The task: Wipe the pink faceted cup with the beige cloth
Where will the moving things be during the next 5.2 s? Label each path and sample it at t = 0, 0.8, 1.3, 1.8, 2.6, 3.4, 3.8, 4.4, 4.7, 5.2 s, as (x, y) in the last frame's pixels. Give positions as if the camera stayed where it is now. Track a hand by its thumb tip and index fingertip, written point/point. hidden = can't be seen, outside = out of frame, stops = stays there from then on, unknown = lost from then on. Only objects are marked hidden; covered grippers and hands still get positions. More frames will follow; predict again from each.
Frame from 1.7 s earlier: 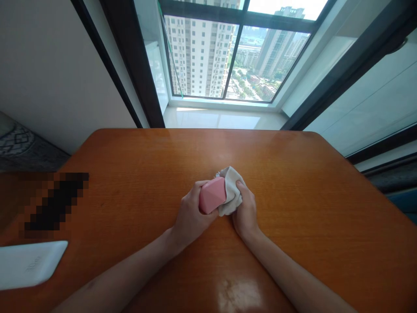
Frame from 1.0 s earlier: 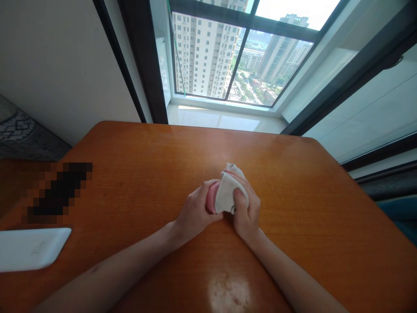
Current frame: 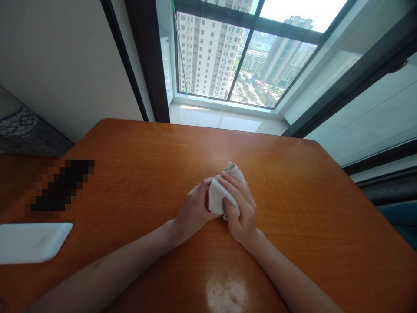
beige cloth: (224, 190) (219, 192) (235, 189) (237, 185) (233, 186) (224, 193) (223, 190) (239, 184) (237, 186) (218, 196)
left hand: (221, 207)/(218, 184) (219, 202)/(220, 186) (217, 206)/(218, 182) (221, 207)/(217, 180) (217, 205)/(221, 178) (220, 206)/(220, 183) (221, 203)/(219, 182) (216, 204)/(218, 180) (214, 202)/(216, 179) (218, 201)/(219, 187)
right hand: (227, 199)/(219, 179) (217, 211)/(209, 190) (241, 176)/(229, 181) (244, 188)/(236, 173) (240, 181)/(230, 173) (228, 201)/(220, 181) (208, 205)/(216, 180) (243, 177)/(237, 171) (235, 174)/(230, 171) (217, 212)/(207, 198)

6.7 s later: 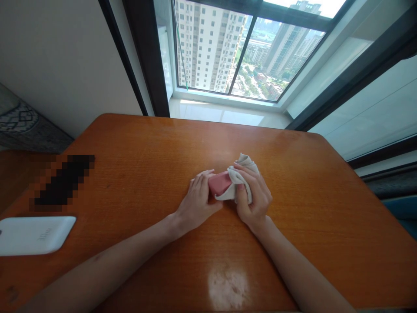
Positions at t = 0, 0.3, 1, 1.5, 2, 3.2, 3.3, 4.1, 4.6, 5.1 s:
pink faceted cup: (220, 183) (210, 191) (222, 181) (222, 182) (216, 192) (217, 184) (219, 181) (218, 182) (228, 174) (224, 179)
beige cloth: (238, 180) (227, 181) (240, 177) (240, 176) (226, 182) (229, 180) (234, 178) (235, 179) (210, 191) (243, 175)
right hand: (239, 185)/(233, 170) (220, 192)/(217, 177) (241, 167)/(235, 165) (238, 182)/(235, 167) (223, 190)/(218, 175) (228, 185)/(222, 170) (236, 178)/(229, 166) (234, 186)/(229, 169) (208, 204)/(194, 190) (243, 167)/(237, 171)

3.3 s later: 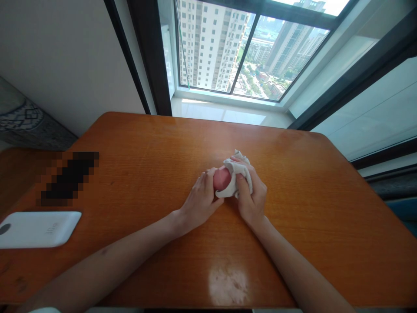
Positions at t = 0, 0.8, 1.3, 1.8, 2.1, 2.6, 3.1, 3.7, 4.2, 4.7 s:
pink faceted cup: (222, 179) (220, 180) (230, 172) (226, 176) (226, 177) (226, 179) (225, 180) (224, 181) hidden hidden
beige cloth: (237, 176) (238, 177) (212, 188) (246, 173) (245, 177) (248, 174) (223, 186) (244, 179) (222, 189) (219, 185)
right hand: (238, 175)/(232, 164) (236, 184)/(232, 167) (211, 201)/(197, 187) (245, 165)/(239, 169) (241, 166)/(237, 168) (246, 179)/(243, 164) (221, 197)/(214, 181) (240, 169)/(235, 166) (218, 200)/(209, 186) (217, 196)/(210, 180)

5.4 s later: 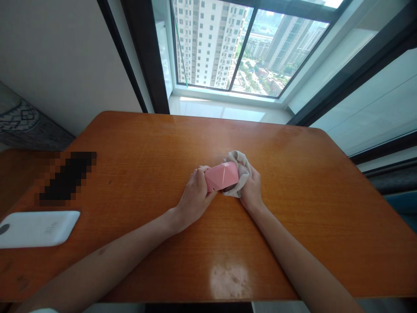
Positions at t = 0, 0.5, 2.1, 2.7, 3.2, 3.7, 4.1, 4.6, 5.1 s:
pink faceted cup: (222, 177) (221, 177) (220, 178) (214, 179) (214, 178) (216, 179) (217, 180) (216, 182) (215, 184)
beige cloth: (240, 173) (241, 173) (243, 171) (226, 177) (228, 178) (221, 181) (234, 172) (219, 180) (231, 174)
left hand: (211, 186)/(211, 173) (211, 187)/(211, 173) (219, 191)/(213, 168) (216, 185)/(213, 173) (220, 188)/(218, 169) (218, 186)/(216, 178) (216, 192)/(215, 179) (219, 188)/(215, 180) (217, 194)/(215, 182)
right hand: (236, 163)/(231, 165) (236, 163)/(232, 166) (252, 172)/(241, 153) (236, 166)/(226, 161) (235, 173)/(231, 161) (223, 176)/(218, 163) (242, 161)/(238, 168) (222, 184)/(214, 165) (242, 164)/(230, 168)

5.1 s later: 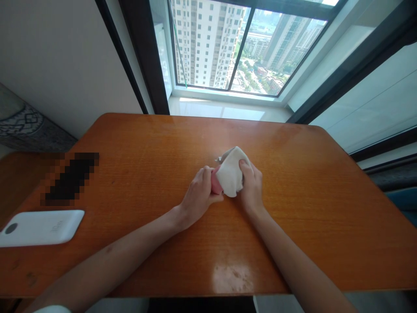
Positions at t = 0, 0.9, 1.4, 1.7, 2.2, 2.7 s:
pink faceted cup: (216, 182) (220, 179) (223, 177) (216, 177) (215, 179) (221, 176)
beige cloth: (231, 172) (215, 181) (241, 172) (232, 173) (231, 172) (239, 172)
left hand: (218, 192)/(216, 180) (217, 184)/(216, 181) (215, 191)/(214, 180) (215, 189)/(214, 177) (217, 190)/(214, 180) (221, 189)/(218, 171)
right hand: (241, 162)/(230, 166) (219, 185)/(211, 167) (242, 159)/(235, 167) (238, 168)/(228, 162) (240, 165)/(228, 163) (249, 162)/(238, 168)

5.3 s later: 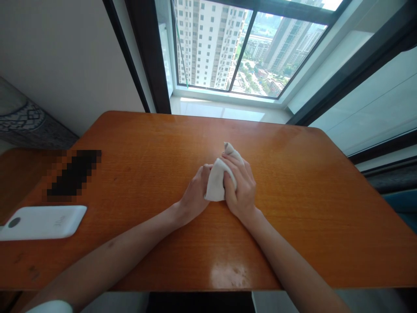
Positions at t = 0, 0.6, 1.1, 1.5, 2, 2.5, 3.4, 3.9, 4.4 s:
pink faceted cup: hidden (225, 175) (225, 174) (225, 174) (226, 173) (227, 173) (217, 176) stops
beige cloth: (221, 176) (243, 171) (224, 175) (244, 171) (218, 180) (241, 174) (231, 172) stops
left hand: (218, 182)/(217, 173) (221, 188)/(220, 168) (224, 187)/(222, 168) (219, 189)/(219, 168) (218, 183)/(219, 179) (217, 184)/(222, 165) (221, 186)/(219, 170) stops
right hand: (227, 174)/(220, 159) (250, 165)/(239, 161) (231, 173)/(224, 160) (244, 163)/(234, 168) (220, 187)/(213, 168) (241, 162)/(233, 167) (230, 173)/(231, 155) (234, 169)/(230, 156) (234, 166)/(229, 157)

